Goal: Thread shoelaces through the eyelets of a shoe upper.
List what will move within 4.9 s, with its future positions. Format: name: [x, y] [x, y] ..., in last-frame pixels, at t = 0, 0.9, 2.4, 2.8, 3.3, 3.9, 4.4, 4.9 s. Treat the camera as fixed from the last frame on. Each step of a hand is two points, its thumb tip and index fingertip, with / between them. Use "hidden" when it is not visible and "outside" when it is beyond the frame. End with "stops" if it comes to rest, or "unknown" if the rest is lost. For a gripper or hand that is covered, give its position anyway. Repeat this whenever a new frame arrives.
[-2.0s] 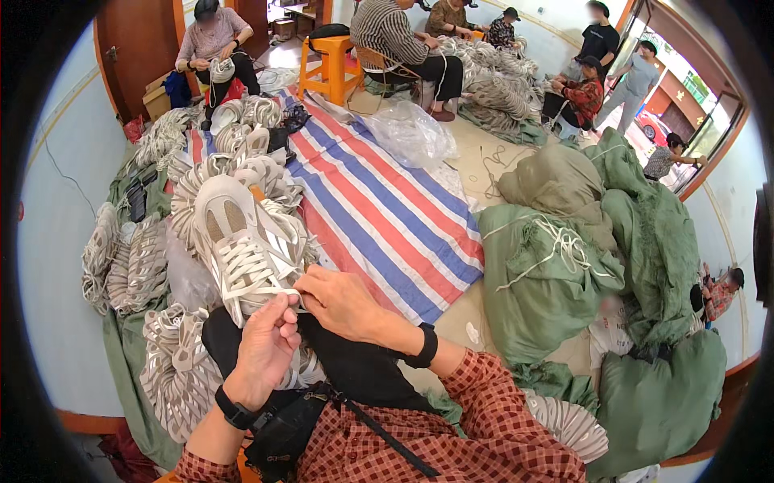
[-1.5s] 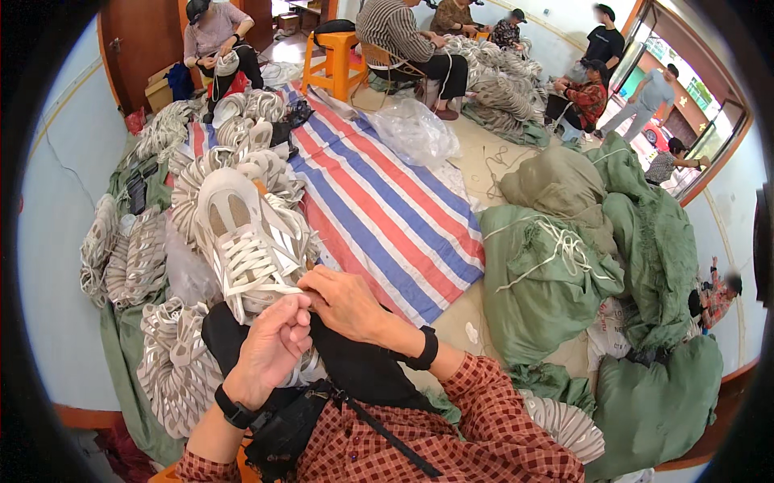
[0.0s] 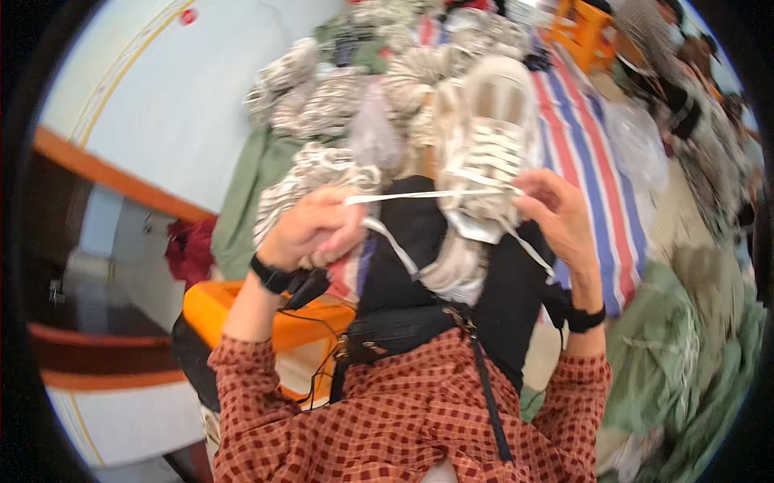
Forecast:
left hand: [347, 212]/[354, 235] [427, 201]/[430, 193] [341, 145]/[348, 152] [249, 139]/[259, 126] [343, 141]/[350, 133] [433, 187]/[432, 186] [455, 173]/[457, 171] [452, 200]/[441, 176]
right hand: [519, 202]/[515, 185] [525, 223]/[531, 216] [505, 251]/[518, 226] [668, 266]/[666, 240] [643, 211]/[637, 203] [524, 211]/[529, 211] [520, 193]/[523, 196] [507, 211]/[529, 191]

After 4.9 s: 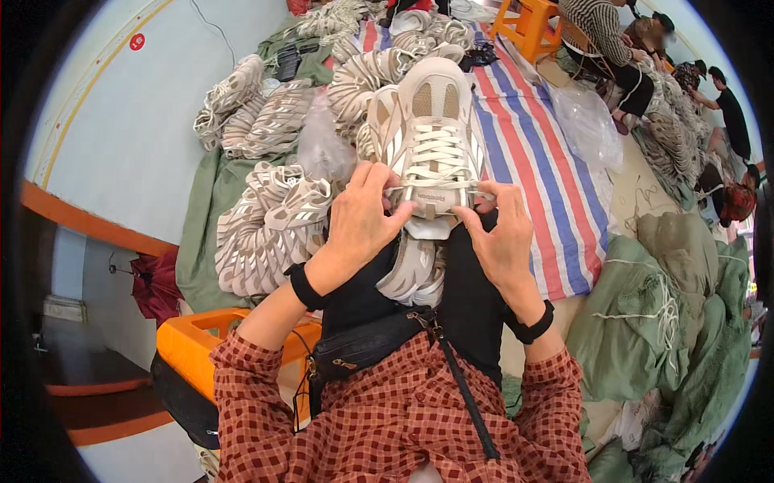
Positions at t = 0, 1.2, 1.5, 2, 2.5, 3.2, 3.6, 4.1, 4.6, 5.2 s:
beige and white sneaker upper: [435, 145] [431, 145] [428, 142] [434, 148] [441, 142] [445, 143] [462, 140] [465, 135] [465, 144] [430, 145]
left hand: [407, 205]/[394, 183] [394, 185]/[388, 183] [398, 178]/[394, 180] [329, 135]/[344, 140] [412, 190]/[411, 180] [398, 187]/[396, 166] [437, 222]/[439, 201] [458, 208]/[450, 206] [437, 317]/[428, 307] [395, 92]/[399, 83]
right hand: [463, 210]/[485, 188] [429, 245]/[423, 233] [420, 197]/[417, 188] [438, 311]/[430, 305] [424, 297]/[430, 295] [535, 254]/[533, 255] [471, 211]/[475, 205] [464, 212]/[467, 209] [468, 213]/[469, 216] [492, 161]/[490, 146]

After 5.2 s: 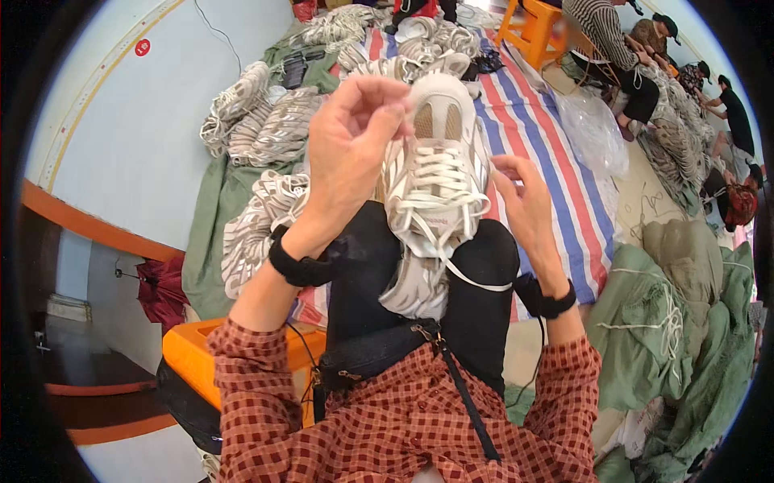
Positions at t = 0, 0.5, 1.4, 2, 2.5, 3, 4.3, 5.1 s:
beige and white sneaker upper: [438, 167] [423, 184] [423, 184] [423, 184] [423, 184] [423, 184] [430, 166] [448, 171]
right hand: [499, 175]/[497, 160] [502, 193]/[498, 183] [377, 308]/[344, 221] [369, 363]/[334, 304] [392, 295]/[372, 241] [576, 129]/[570, 108] [452, 261]/[464, 258] [493, 166]/[488, 153]

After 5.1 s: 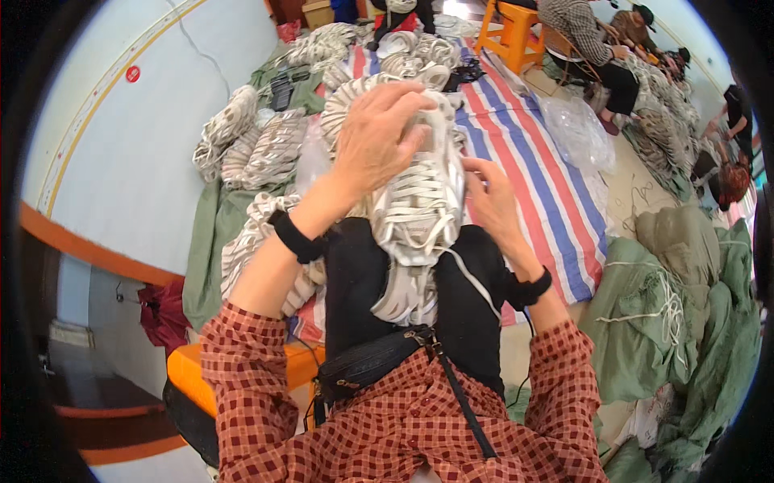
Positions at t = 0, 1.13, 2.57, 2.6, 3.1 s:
beige and white sneaker upper: [420, 181] [344, 257] [405, 294] stops
white flat shoelace: [418, 203] [397, 305] hidden hidden hidden
stack of unlaced beige sneaker uppers: hidden [434, 172] [407, 178] [409, 182] [425, 192]
left hand: [422, 123]/[426, 104] [310, 277]/[307, 256] [385, 219]/[389, 186] [379, 218]/[386, 186] [368, 240]/[383, 200]
right hand: [472, 174]/[466, 161] [480, 159]/[480, 167] [431, 199]/[446, 189] [433, 206]/[448, 196] [471, 252]/[471, 218]

